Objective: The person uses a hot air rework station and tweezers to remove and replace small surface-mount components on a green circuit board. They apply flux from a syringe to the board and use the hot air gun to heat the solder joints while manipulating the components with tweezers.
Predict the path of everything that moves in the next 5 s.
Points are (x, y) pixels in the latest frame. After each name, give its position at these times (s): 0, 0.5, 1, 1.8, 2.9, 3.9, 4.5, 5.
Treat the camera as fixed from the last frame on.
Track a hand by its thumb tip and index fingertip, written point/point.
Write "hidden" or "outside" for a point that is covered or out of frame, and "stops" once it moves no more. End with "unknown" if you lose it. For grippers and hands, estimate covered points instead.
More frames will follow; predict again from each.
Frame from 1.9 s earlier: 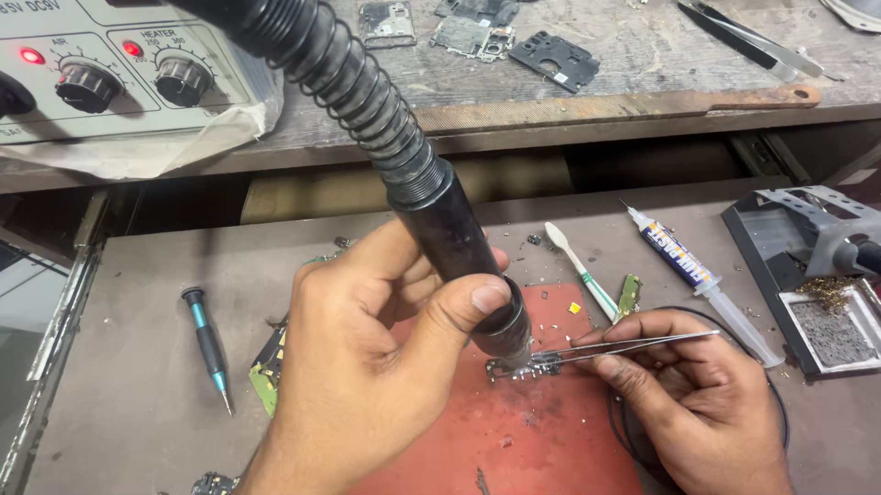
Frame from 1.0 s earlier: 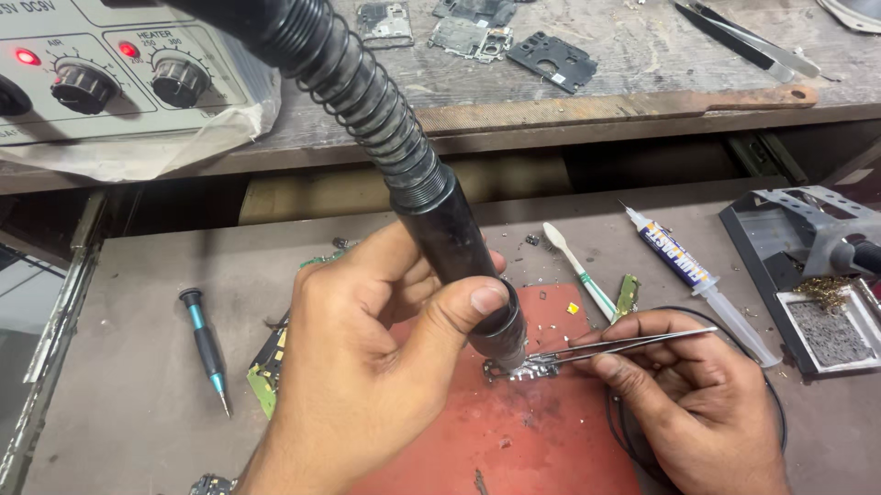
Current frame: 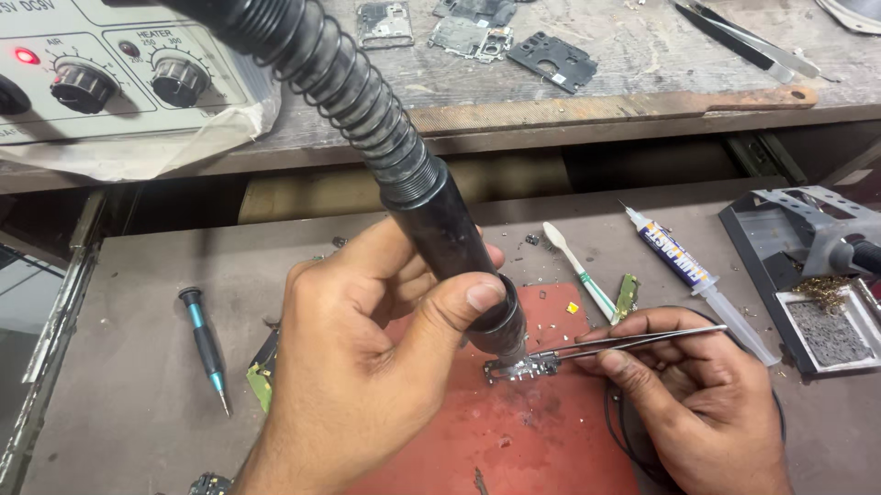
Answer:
thin steel tweezers: (632, 341) (661, 310) (649, 312) (634, 335) (617, 342) (647, 319) (658, 315) (637, 337)
left hand: (486, 280)/(481, 271) (484, 276)/(479, 273) (485, 278)/(480, 266) (489, 275)/(483, 261) (486, 276)/(477, 269) (486, 277)/(481, 266) (492, 276)/(482, 260) (492, 273)/(482, 252)
right hand: (616, 360)/(618, 331) (638, 325)/(646, 299) (628, 323)/(635, 298) (618, 356)/(620, 323) (610, 363)/(608, 330) (625, 331)/(631, 306) (636, 329)/(644, 303) (620, 353)/(619, 326)

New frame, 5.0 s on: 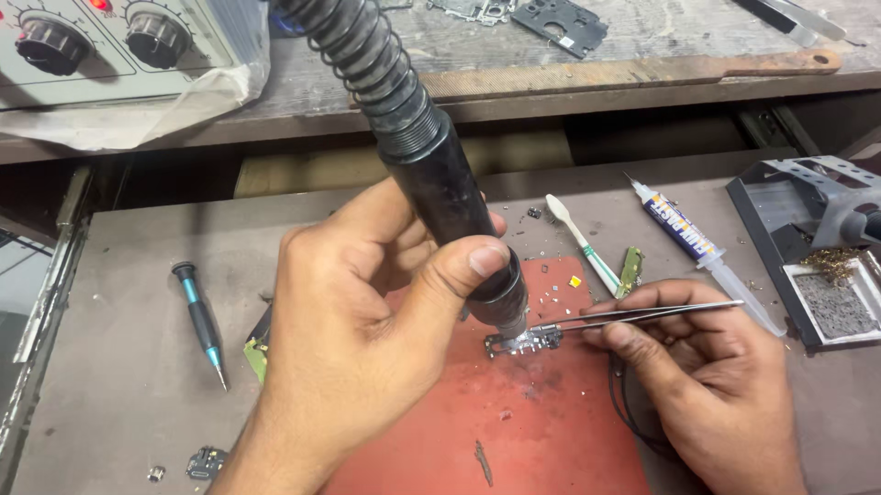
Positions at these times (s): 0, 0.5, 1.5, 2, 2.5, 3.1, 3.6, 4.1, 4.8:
thin steel tweezers: (641, 315) (631, 317) (628, 317) (656, 308) (670, 309) (626, 323) (619, 324) (618, 325) (628, 323)
right hand: (623, 331)/(623, 304) (617, 333)/(616, 305) (616, 334)/(614, 307) (630, 320)/(637, 295) (644, 321)/(655, 293) (615, 345)/(614, 316) (610, 347)/(610, 313) (607, 348)/(608, 314) (614, 342)/(615, 312)

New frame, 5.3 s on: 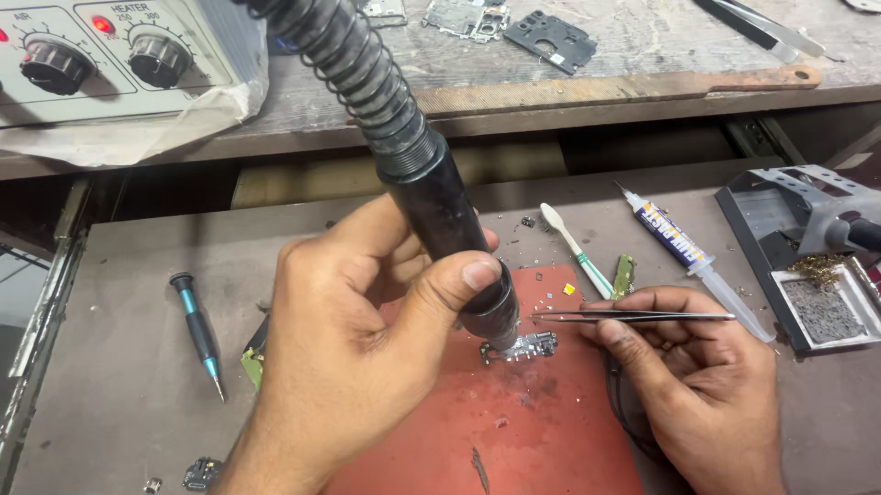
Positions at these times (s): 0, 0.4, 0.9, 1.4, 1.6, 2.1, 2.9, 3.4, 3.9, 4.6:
thin steel tweezers: (635, 316) (633, 318) (625, 325) (612, 332) (611, 333) (611, 332) (658, 315) (654, 316) (660, 321) (654, 325)
right hand: (613, 328)/(617, 304) (610, 333)/(618, 304) (608, 346)/(612, 312) (604, 355)/(604, 321) (600, 354)/(603, 320) (601, 353)/(600, 320) (634, 326)/(640, 300) (627, 324)/(634, 302) (632, 330)/(642, 302) (632, 338)/(644, 312)

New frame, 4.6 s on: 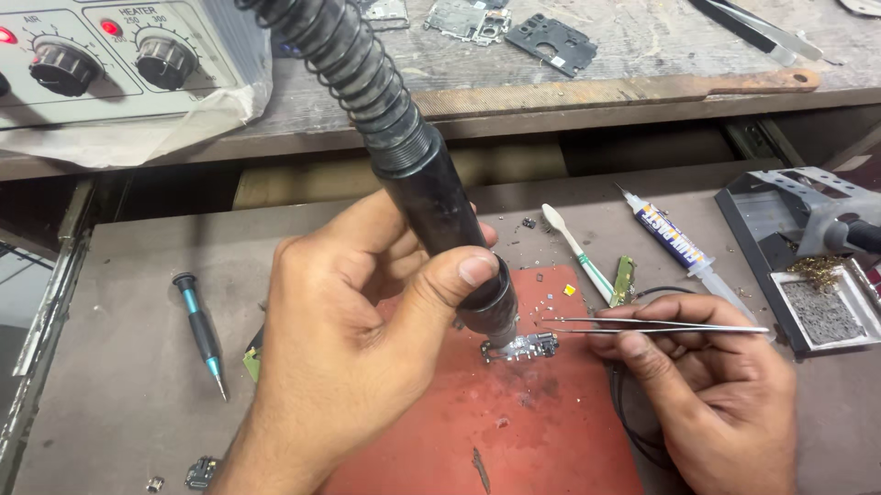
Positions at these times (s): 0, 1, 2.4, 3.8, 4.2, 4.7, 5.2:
thin steel tweezers: (655, 326) (629, 334) (633, 332) (647, 334) (639, 336) (657, 334) (662, 333)
left hand: (484, 254)/(477, 236) (487, 257)/(477, 244) (485, 257)/(476, 251) (490, 258)/(480, 248) (489, 259)/(480, 247) (493, 262)/(487, 251) (494, 259)/(481, 260)
right hand: (634, 339)/(645, 313) (613, 353)/(618, 323) (615, 348)/(618, 320) (626, 351)/(632, 323) (621, 353)/(627, 325) (637, 347)/(646, 324) (643, 345)/(651, 320)

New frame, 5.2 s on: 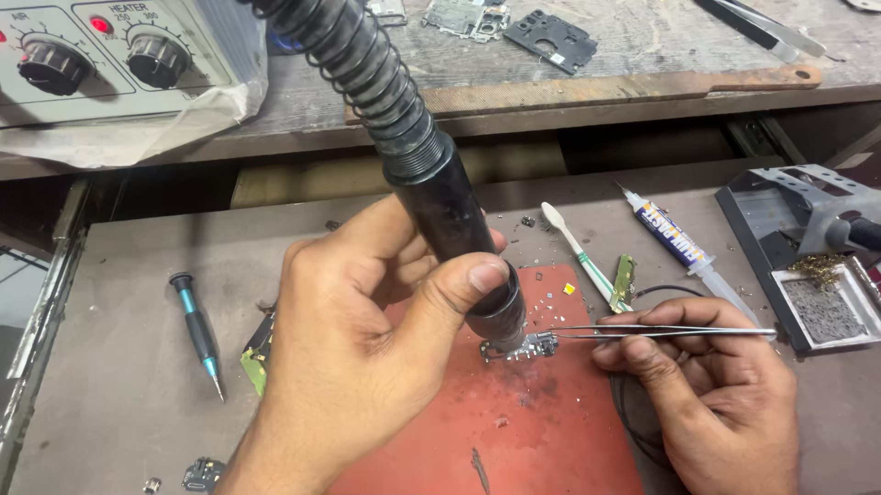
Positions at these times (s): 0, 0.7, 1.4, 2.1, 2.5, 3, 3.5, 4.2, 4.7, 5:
black hot air gun: (440, 202) (452, 208) (455, 210) stops
thin steel tweezers: (661, 330) (659, 328) (663, 330) (662, 336) (657, 337) (661, 336) (644, 349) (637, 348) stops
left hand: (493, 258)/(480, 259) (504, 263)/(492, 247) (507, 268)/(490, 259) (510, 272)/(496, 258) (511, 274)/(493, 264) (506, 270)/(492, 257) (504, 270)/(489, 268) stops
right hand: (641, 343)/(650, 317) (640, 342)/(649, 317) (646, 341)/(654, 318) (644, 351)/(646, 327) (640, 353)/(642, 330) (639, 350)/(645, 325) (616, 364)/(616, 336) (611, 362)/(616, 333) stops

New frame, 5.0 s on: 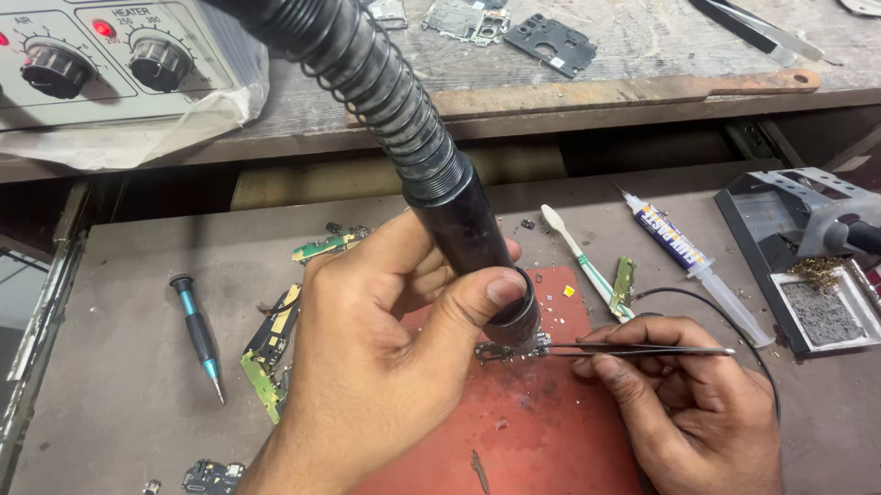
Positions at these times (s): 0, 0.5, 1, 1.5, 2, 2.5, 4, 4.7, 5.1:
black hot air gun: (457, 219) (458, 219) (458, 219) (456, 218) (455, 216) (458, 215) (378, 251) (352, 250) (358, 252)
thin steel tweezers: (637, 349) (641, 351) (665, 339) (667, 344) (673, 344) (668, 342) stops
left hand: (505, 278)/(492, 271) (507, 275)/(491, 271) (507, 274)/(491, 272) (506, 276)/(492, 265) (503, 277)/(490, 267) (509, 269)/(495, 255) (442, 285)/(418, 234) (416, 279)/(396, 237) (422, 282)/(404, 239)
right hand: (608, 364)/(612, 335) (610, 362)/(617, 335) (632, 348)/(645, 320) (635, 351)/(651, 323) (641, 352)/(651, 321) (643, 353)/(651, 328) (639, 353)/(647, 327) (641, 358)/(645, 333) (640, 357)/(641, 332)

